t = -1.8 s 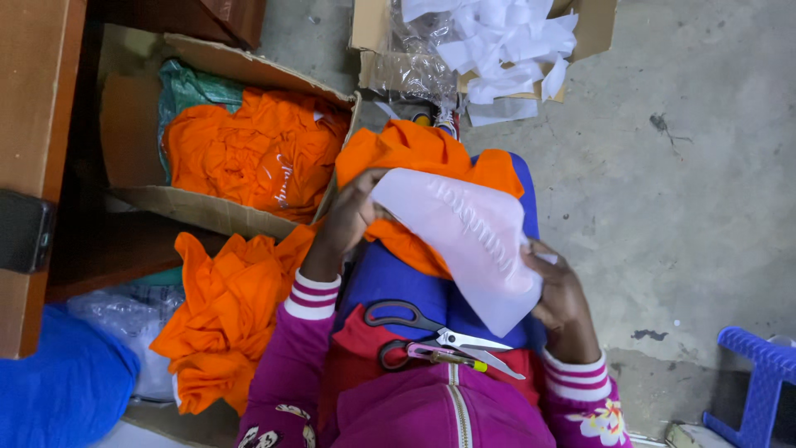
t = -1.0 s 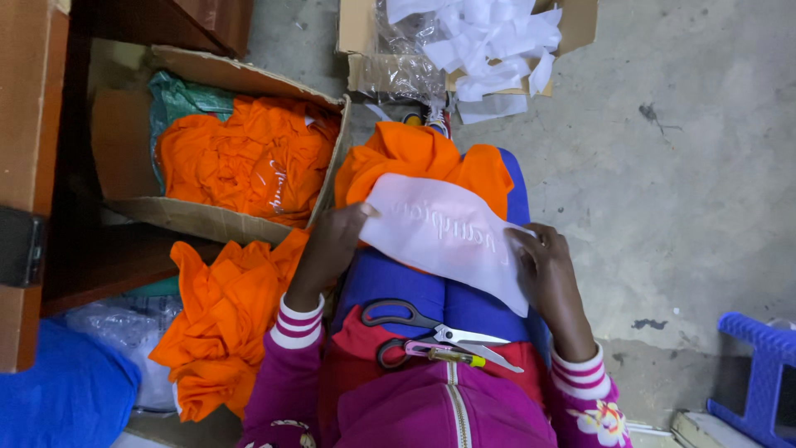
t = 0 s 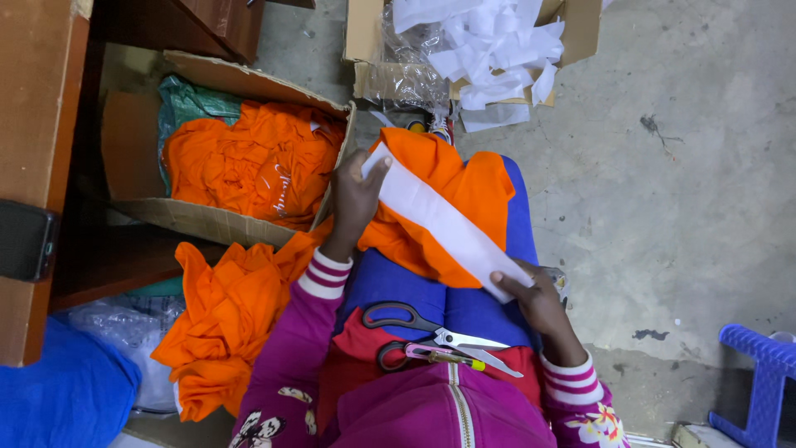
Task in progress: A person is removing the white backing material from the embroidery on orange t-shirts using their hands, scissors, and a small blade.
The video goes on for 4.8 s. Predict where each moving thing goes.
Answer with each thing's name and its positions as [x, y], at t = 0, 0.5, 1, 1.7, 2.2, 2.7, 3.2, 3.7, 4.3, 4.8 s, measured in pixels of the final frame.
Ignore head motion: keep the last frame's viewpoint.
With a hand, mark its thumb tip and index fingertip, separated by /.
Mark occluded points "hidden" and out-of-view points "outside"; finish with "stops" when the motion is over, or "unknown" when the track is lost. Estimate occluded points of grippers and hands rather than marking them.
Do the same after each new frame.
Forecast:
orange t-shirt with embroidery backing: [435, 205] [421, 200] [415, 205] [420, 205] [416, 200] [413, 198] [411, 201] stops
black-handled scissors: [438, 337] [438, 337] [440, 337] [394, 298] [364, 339] [375, 337] [402, 312] [406, 306] [404, 282] [395, 262]
strip of white backing: [445, 224] [462, 201] [452, 193] [464, 194] [427, 198] [419, 187] [416, 196] [413, 198] [412, 206] [411, 213]
left hand: [391, 163]/[379, 186] [421, 210]/[422, 212] [405, 348]/[407, 333] [365, 331]/[360, 295] [364, 401]/[345, 395] [373, 405]/[363, 419] [420, 369]/[409, 379] [427, 354]/[424, 362] [420, 337]/[435, 338] [416, 318]/[416, 325]
right hand: [499, 285]/[497, 275] [478, 285]/[469, 289] [473, 258]/[484, 280] [498, 258]/[498, 277] [446, 254]/[430, 251] [434, 225]/[418, 226] [427, 252]/[411, 256] [427, 273]/[432, 299] [435, 288]/[433, 312] [442, 295]/[438, 310]

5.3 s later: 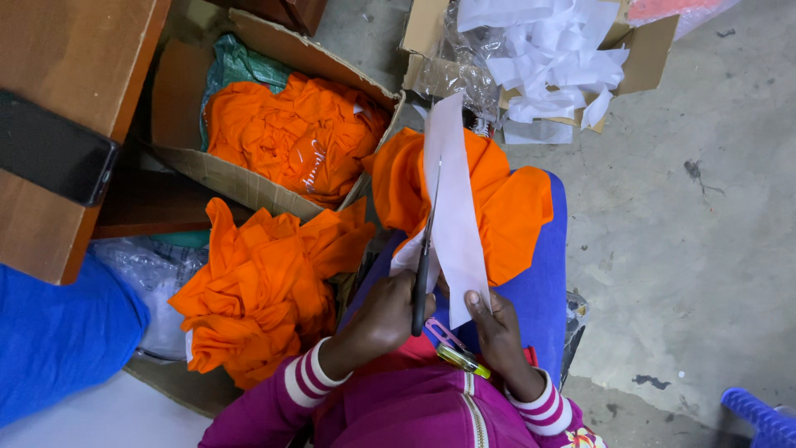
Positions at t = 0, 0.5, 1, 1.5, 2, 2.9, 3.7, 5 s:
black-handled scissors: [425, 249] [416, 256] [421, 283] [411, 268] [408, 243] [408, 232] [409, 98] [317, 201]
strip of white backing: [454, 209] [468, 218] [462, 223] [446, 225] [437, 232] [440, 236] [497, 194] hidden
left hand: [429, 312]/[414, 322] [387, 302]/[385, 302] [419, 346]/[400, 349] [415, 330]/[414, 347] [419, 303]/[414, 310] [406, 288]/[402, 287] [426, 153]/[408, 139] [406, 235]/[390, 224]
right hand: [470, 301]/[453, 305] [476, 308]/[470, 285] [447, 268]/[441, 261] [428, 278]/[424, 286] [421, 276]/[425, 290] [420, 271]/[419, 277] [482, 198]/[484, 218] [603, 244]/[608, 242]

